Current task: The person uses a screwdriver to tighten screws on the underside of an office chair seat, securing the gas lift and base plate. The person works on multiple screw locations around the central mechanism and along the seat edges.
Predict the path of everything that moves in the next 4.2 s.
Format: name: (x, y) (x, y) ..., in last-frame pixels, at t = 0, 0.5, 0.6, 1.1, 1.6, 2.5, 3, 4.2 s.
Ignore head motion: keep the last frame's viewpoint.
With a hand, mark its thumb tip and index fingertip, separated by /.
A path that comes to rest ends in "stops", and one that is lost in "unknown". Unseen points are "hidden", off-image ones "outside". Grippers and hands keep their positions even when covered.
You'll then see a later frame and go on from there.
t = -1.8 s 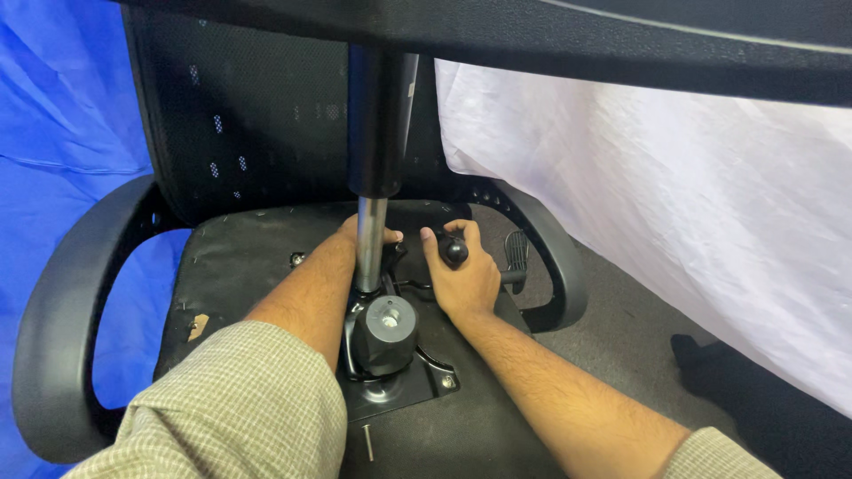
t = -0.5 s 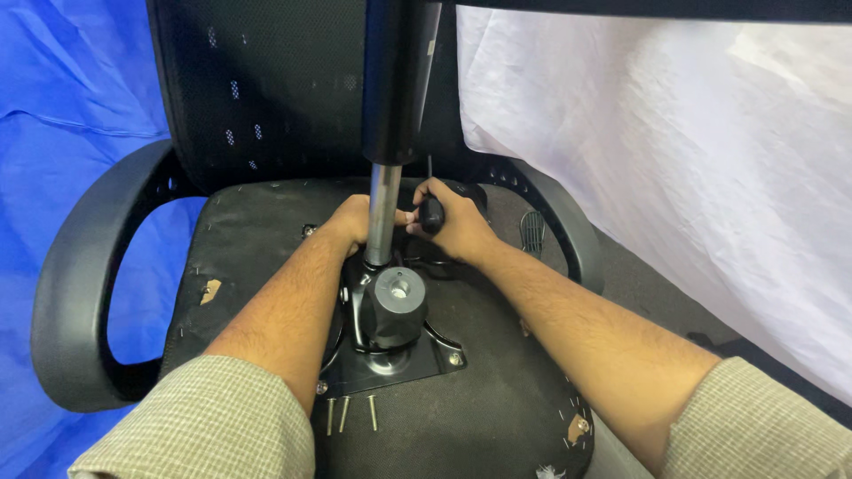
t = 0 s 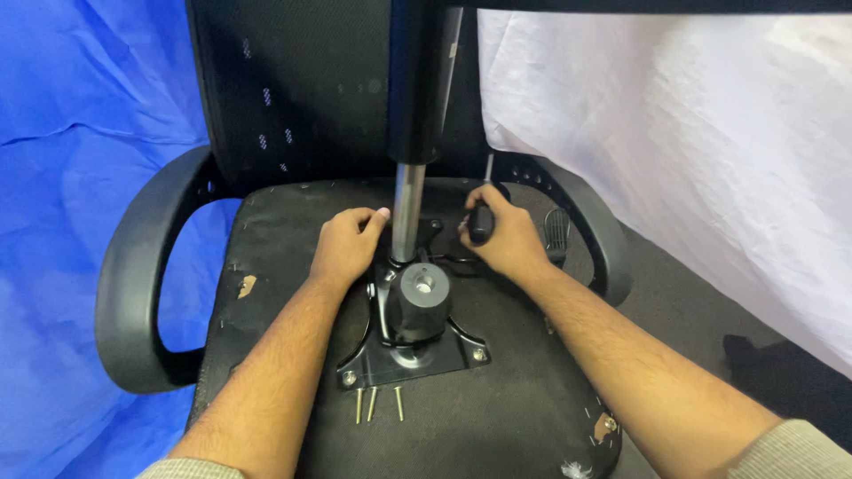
black-handled screwdriver: (483, 206) (570, 205) (574, 208) (592, 216) (580, 210) (579, 207) (574, 211) (579, 214)
left hand: (381, 217)/(377, 224) (320, 219)/(316, 205) (337, 214)/(329, 201) (442, 222)/(402, 183) (404, 175)/(427, 219) (396, 175)/(424, 224) (396, 175)/(423, 229) (387, 171)/(414, 233)
right hand: (462, 232)/(471, 209) (530, 217)/(556, 202) (536, 218)/(562, 205) (547, 220)/(575, 210) (543, 222)/(562, 209) (540, 223)/(560, 206) (529, 245)/(554, 213) (543, 228)/(562, 216)

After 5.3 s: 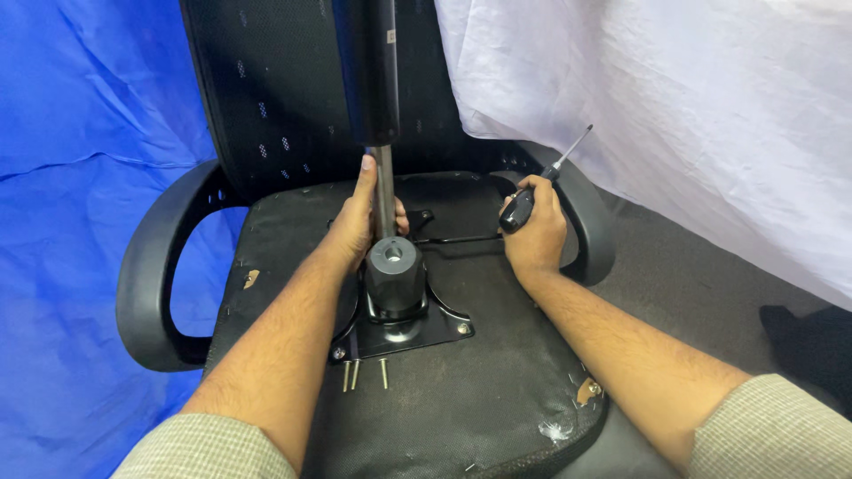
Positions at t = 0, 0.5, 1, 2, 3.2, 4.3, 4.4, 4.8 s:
black-handled screwdriver: (543, 181) (542, 178) (537, 174) (445, 187) (435, 188) (434, 192) stops
left hand: (362, 159)/(397, 212) (364, 160)/(393, 223) (363, 162)/(395, 226) (368, 164)/(401, 224) (392, 182)/(393, 188) (364, 163)/(391, 183) (360, 164)/(382, 185) (361, 167)/(380, 189)
right hand: (506, 198)/(524, 185) (505, 199)/(521, 187) (501, 194)/(520, 179) (432, 211)/(436, 191) (424, 207)/(433, 185) (418, 206)/(429, 187) stops

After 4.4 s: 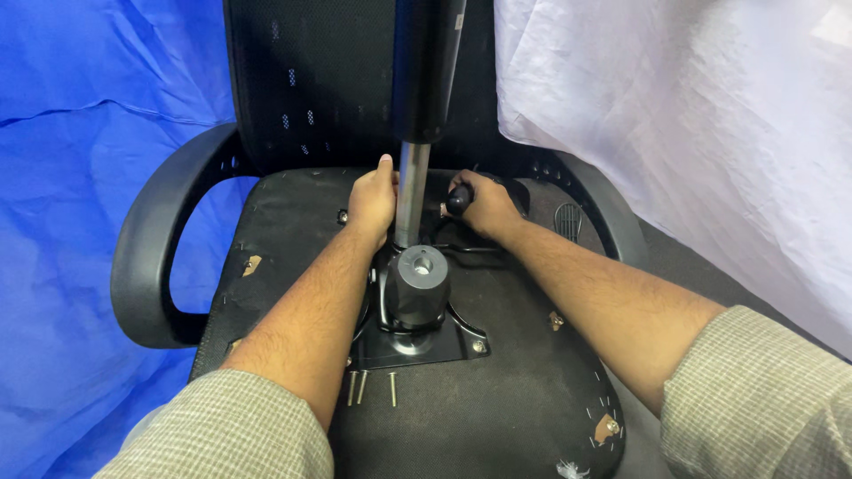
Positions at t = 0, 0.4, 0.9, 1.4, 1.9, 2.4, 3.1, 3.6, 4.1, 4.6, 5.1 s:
black-handled screwdriver: (459, 198) (457, 199) (462, 187) (460, 192) (455, 191) (457, 190) (481, 172) (516, 160) (517, 161) (505, 154) (507, 152)
right hand: (441, 210)/(454, 191) (445, 211)/(451, 190) (449, 202)/(458, 186) (441, 203)/(450, 187) (442, 202)/(448, 182) (442, 208)/(449, 182) (457, 169)/(467, 166) (519, 128)/(506, 161) (519, 130)/(505, 165) (519, 125)/(502, 147) (513, 121)/(506, 134)

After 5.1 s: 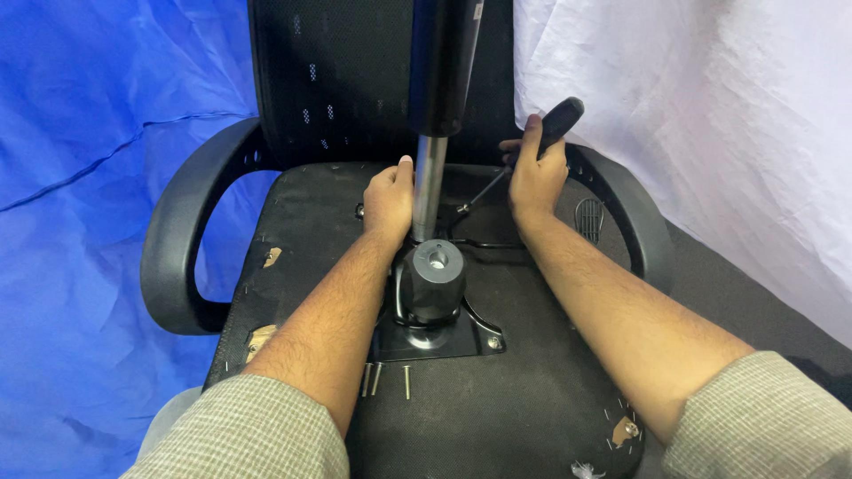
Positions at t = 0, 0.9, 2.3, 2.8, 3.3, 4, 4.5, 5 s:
black-handled screwdriver: (526, 150) (521, 154) (513, 158) (543, 161) (528, 183) (527, 171) (526, 161) (524, 146)
left hand: (406, 159)/(419, 189) (406, 158)/(419, 183) (411, 160)/(422, 182) (446, 207)/(444, 203) (460, 215)/(467, 199) stops
right hand: (534, 119)/(525, 133) (516, 136)/(524, 126) (489, 141)/(507, 147) (549, 126)/(534, 158) (502, 156)/(523, 168) (509, 144)/(512, 166) (531, 132)/(521, 168) (519, 129)/(528, 152)

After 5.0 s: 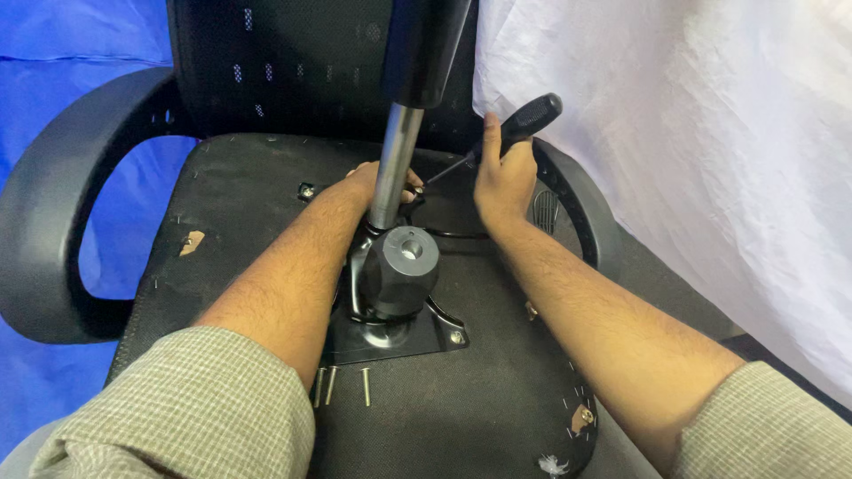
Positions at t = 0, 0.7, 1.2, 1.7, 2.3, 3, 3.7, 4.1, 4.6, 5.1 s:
black-handled screwdriver: (493, 141) (489, 145) (489, 145) (489, 145) (491, 134) (484, 130) (476, 119) (488, 131) (470, 119) (469, 137)
silver screw: (418, 190) (421, 195) (420, 195) (418, 194) (425, 191) (427, 186) (426, 191) (427, 190) (421, 193) (425, 214)
left hand: (412, 201)/(420, 187) (414, 202)/(423, 191) (419, 206)/(416, 196) (418, 202)/(414, 197) (421, 198)/(420, 191) (424, 199)/(425, 186) (424, 201)/(426, 188) (425, 199)/(425, 186) (383, 183)/(382, 175) (339, 197)/(341, 202)
right hand: (491, 121)/(494, 148) (481, 124)/(493, 138) (484, 123)/(492, 145) (484, 123)/(494, 140) (482, 120)/(478, 126) (458, 99)/(473, 128) (488, 90)/(479, 97) (486, 114)/(537, 63) (477, 79)/(506, 46) (492, 94)/(491, 77)

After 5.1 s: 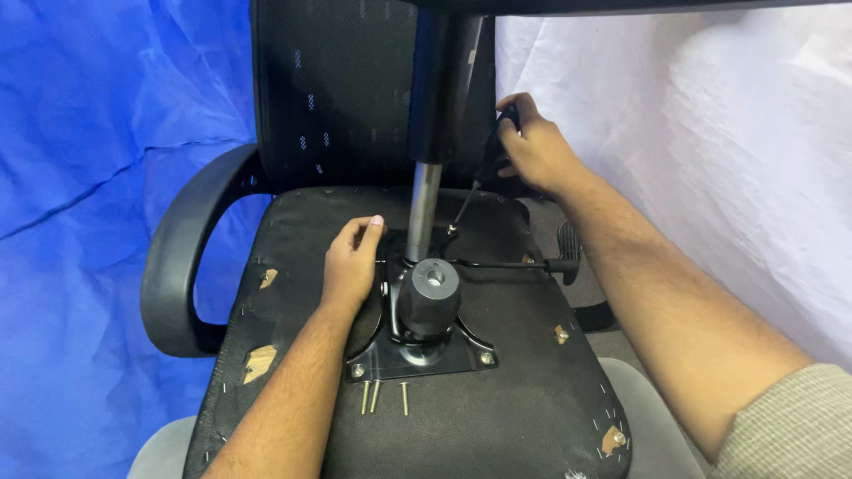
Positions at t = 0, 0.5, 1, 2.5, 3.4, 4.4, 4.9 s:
left hand: (379, 219)/(381, 224) (388, 233)/(385, 240) (387, 227)/(388, 236) (386, 229)/(390, 242) stops
right hand: (503, 124)/(503, 111) (488, 113)/(517, 112) (503, 122)/(522, 130) (486, 137)/(492, 120) (478, 118)/(484, 113) (479, 116)/(506, 127) (485, 99)/(513, 133)

